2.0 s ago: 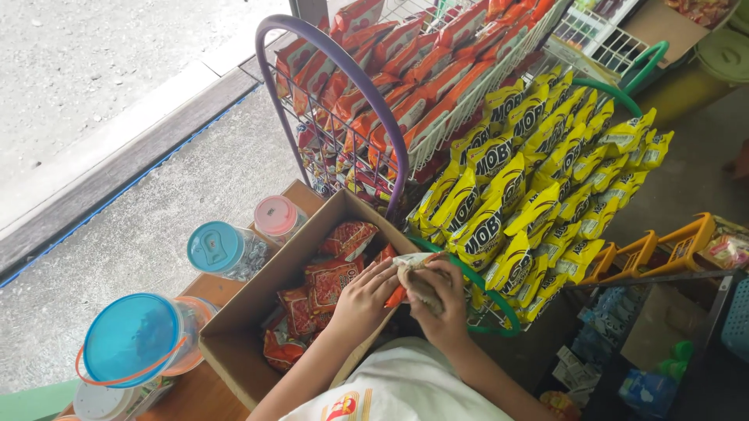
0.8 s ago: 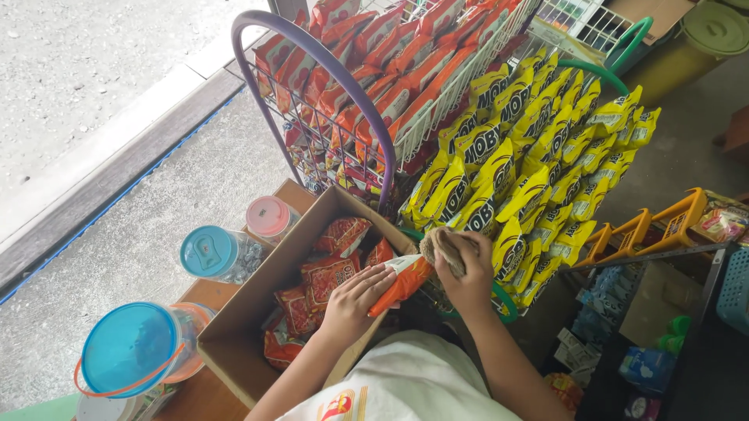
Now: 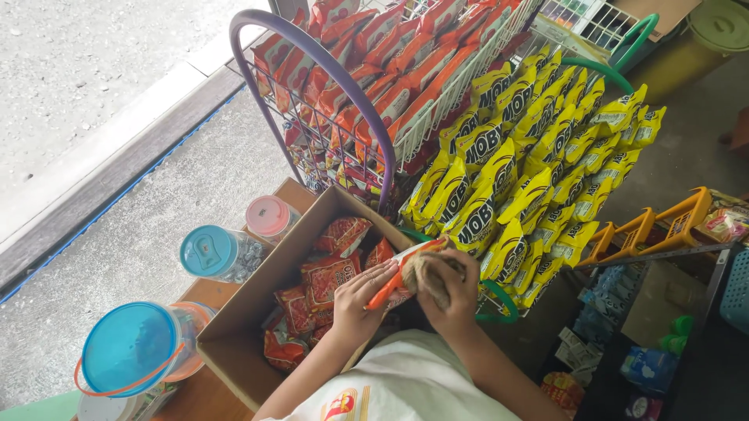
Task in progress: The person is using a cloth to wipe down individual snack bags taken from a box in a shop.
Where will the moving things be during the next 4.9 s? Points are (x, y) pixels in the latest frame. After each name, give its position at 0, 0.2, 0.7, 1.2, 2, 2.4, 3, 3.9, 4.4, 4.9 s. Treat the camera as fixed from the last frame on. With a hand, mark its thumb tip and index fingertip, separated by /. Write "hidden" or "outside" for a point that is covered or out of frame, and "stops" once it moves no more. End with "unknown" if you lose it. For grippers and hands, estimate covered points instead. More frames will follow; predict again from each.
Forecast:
beige cleaning cloth: (426, 276) (454, 237) (440, 258) (446, 292) (453, 263) (440, 278) (396, 281) (425, 248) (442, 244) (405, 292)
orange and white snack bag: (398, 274) (396, 278) (388, 276) (377, 264) (391, 288) (380, 283) (376, 241) (377, 246) (400, 258) (403, 251)
left hand: (396, 289)/(394, 267) (370, 275)/(374, 268) (358, 260)/(366, 267) (339, 249)/(351, 255) (372, 280)/(377, 280) (363, 271)/(370, 257) (352, 249)/(377, 243) (378, 275)/(372, 250) (407, 307)/(396, 258) (413, 313)/(423, 281)
right hand: (420, 280)/(429, 256) (453, 239)/(464, 227) (434, 268)/(441, 251) (441, 290)/(438, 269) (458, 254)/(457, 237) (412, 306)/(426, 253) (372, 329)/(362, 304) (404, 274)/(415, 242) (426, 263)/(434, 239) (385, 312)/(389, 276)

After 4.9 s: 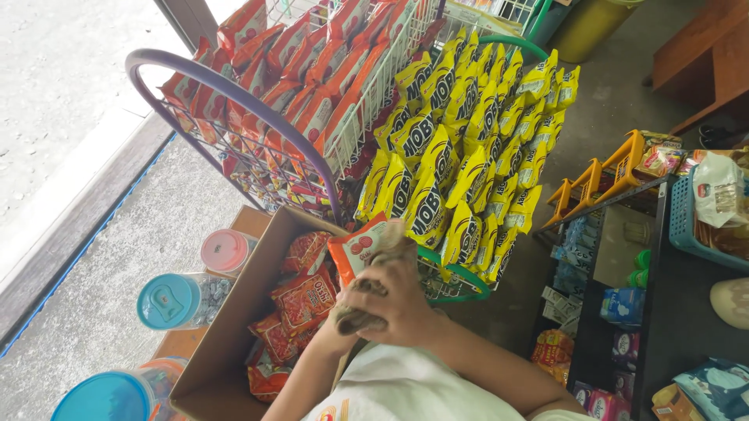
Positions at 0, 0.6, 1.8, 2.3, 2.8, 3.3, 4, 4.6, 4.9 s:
beige cleaning cloth: (369, 298) (383, 250) (385, 269) (390, 260) (390, 263) (406, 251) (412, 259) (426, 261) (421, 264)
orange and white snack bag: (363, 257) (360, 277) (356, 275) (364, 290) (364, 293) (368, 291) (372, 297) (385, 299) (374, 286)
left hand: (384, 316)/(388, 283) (374, 320)/(347, 257) (376, 329)/(367, 264) (371, 328)/(364, 267) (367, 329)/(364, 266) (362, 336)/(351, 267) (360, 334)/(362, 299) (362, 353)/(373, 286) (377, 297)/(365, 266)
right hand: (353, 323)/(350, 286) (370, 290)/(369, 257) (368, 332)/(368, 282) (378, 299)/(377, 257) (382, 300)/(383, 256) (401, 276)/(403, 236) (405, 283)/(418, 233) (410, 277)/(424, 238) (411, 282)/(426, 243)

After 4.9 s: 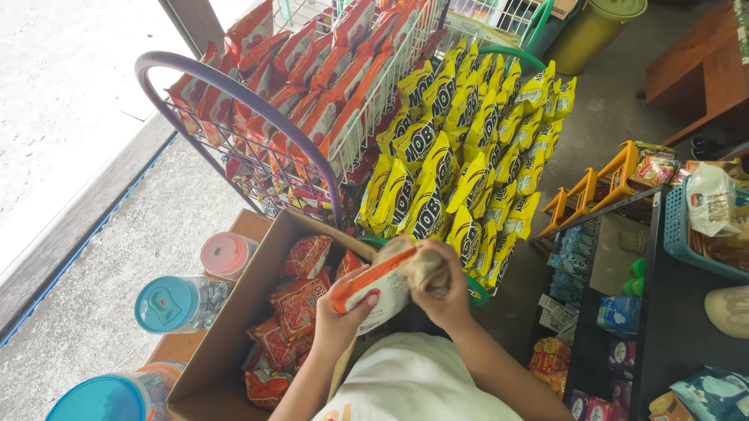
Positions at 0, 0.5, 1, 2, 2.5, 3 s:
beige cleaning cloth: (421, 267) (400, 271) (387, 288) (386, 285) (389, 267) (388, 290)
orange and white snack bag: (374, 289) (369, 292) (360, 305) (356, 307) (369, 307) (362, 317)
left hand: (378, 299)/(365, 269) (374, 304)/(369, 274) (370, 317)/(369, 284) (372, 315)/(368, 279) (370, 321)/(368, 289) (367, 324)/(368, 293)
right hand: (411, 285)/(427, 246) (387, 302)/(392, 259) (384, 317)/(377, 278) (378, 319)/(378, 280) (385, 295)/(385, 264) (380, 315)/(382, 280)

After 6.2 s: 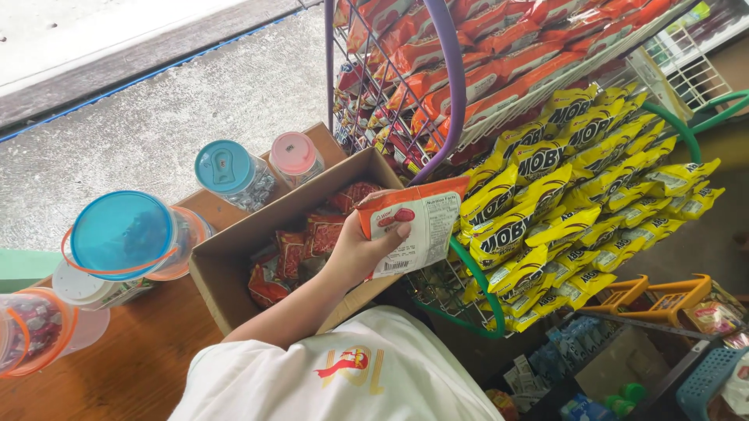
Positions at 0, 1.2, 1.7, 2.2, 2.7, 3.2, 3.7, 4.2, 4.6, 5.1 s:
beige cleaning cloth: (312, 269) (312, 269) (312, 269) (312, 269) (312, 269) (319, 271) (425, 278) (474, 283) (562, 280) (540, 312)
orange and white snack bag: (412, 228) outside outside hidden hidden hidden hidden hidden hidden hidden
orange and white snack bag: hidden hidden hidden hidden hidden (286, 245) (290, 245) (381, 238) (455, 276) (455, 295)
left hand: (413, 232)/(404, 206) (455, 30)/outside (453, 18)/outside (456, 3)/outside (402, 57)/(388, 32) (306, 252)/(299, 248) (328, 229)/(308, 216) (367, 260)/(357, 246) (444, 297)/(448, 279) (456, 306)/(460, 289)
right hand: outside outside (525, 3)/outside (521, 52)/(517, 25) (380, 227)/(367, 212) (338, 265)/(330, 262) (454, 276)/(453, 260) (437, 288)/(458, 260) (489, 271)/(497, 257) (494, 288)/(507, 278)

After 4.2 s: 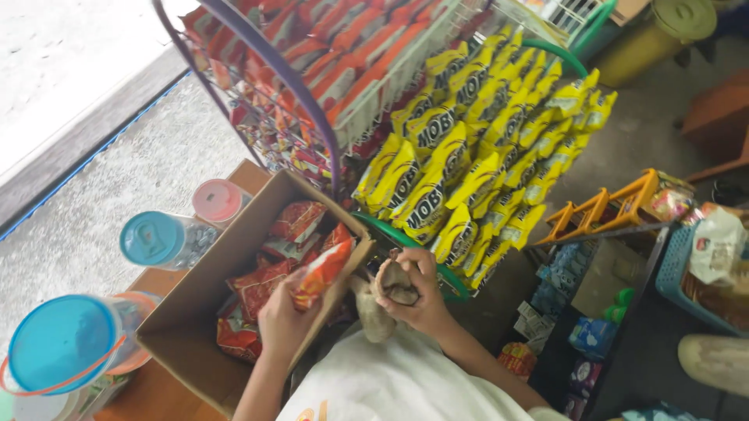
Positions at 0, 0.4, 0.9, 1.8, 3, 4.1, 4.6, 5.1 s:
beige cleaning cloth: (384, 296) (427, 267) (422, 302) (414, 300) (413, 304) (406, 311) (431, 284) (446, 262)
orange and white snack bag: (322, 271) (392, 285) (401, 302) (397, 311) (396, 307) (412, 285) (404, 290) (415, 281)
left hand: (316, 297)/(300, 288) (389, 308)/(385, 290) (405, 312)/(404, 295) (396, 307)/(400, 301) (399, 305)/(401, 298) (397, 302)/(399, 298) (400, 301)/(406, 296) (406, 296)/(413, 289)
right hand: (378, 302)/(387, 270) (414, 272)/(416, 257) (427, 285)/(435, 271) (415, 286)/(425, 278) (416, 292)/(419, 278) (404, 293)/(407, 280) (434, 267)/(432, 265) (450, 253)/(451, 250)

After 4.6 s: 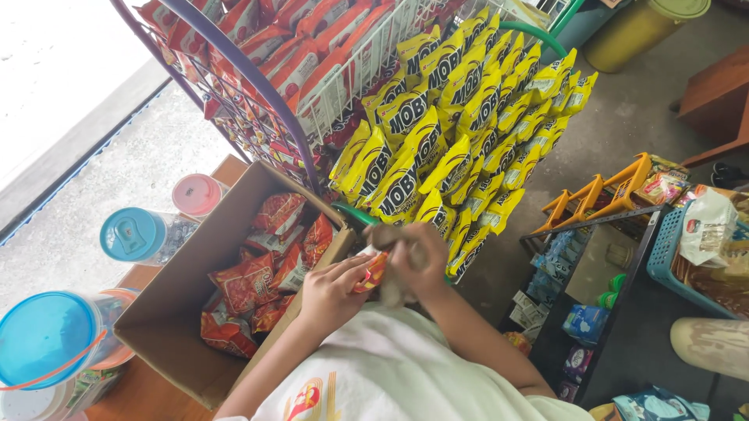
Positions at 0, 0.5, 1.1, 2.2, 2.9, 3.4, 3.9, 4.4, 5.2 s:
beige cleaning cloth: (398, 263) (413, 240) (383, 283) (415, 270) (434, 244) (430, 238) (413, 250) (404, 259) (429, 229)
orange and white snack bag: (370, 270) (379, 260) (404, 249) (373, 262) (384, 279) (384, 282) (371, 257) (372, 245) (372, 252)
left hand: (367, 281)/(371, 275) (371, 275)/(376, 267) (374, 276)/(371, 284) (366, 271)/(359, 266) (375, 286)/(367, 279) (380, 291)/(372, 282) (376, 267)/(366, 257) (364, 270)/(357, 259) (365, 264)/(354, 248)
right hand: (395, 244)/(394, 242) (410, 229)/(413, 226) (382, 267)/(382, 259) (425, 246)/(439, 229) (433, 221)/(441, 210) (436, 217)/(439, 204) (408, 250)/(431, 230) (380, 266)/(414, 243) (422, 239)/(453, 212)

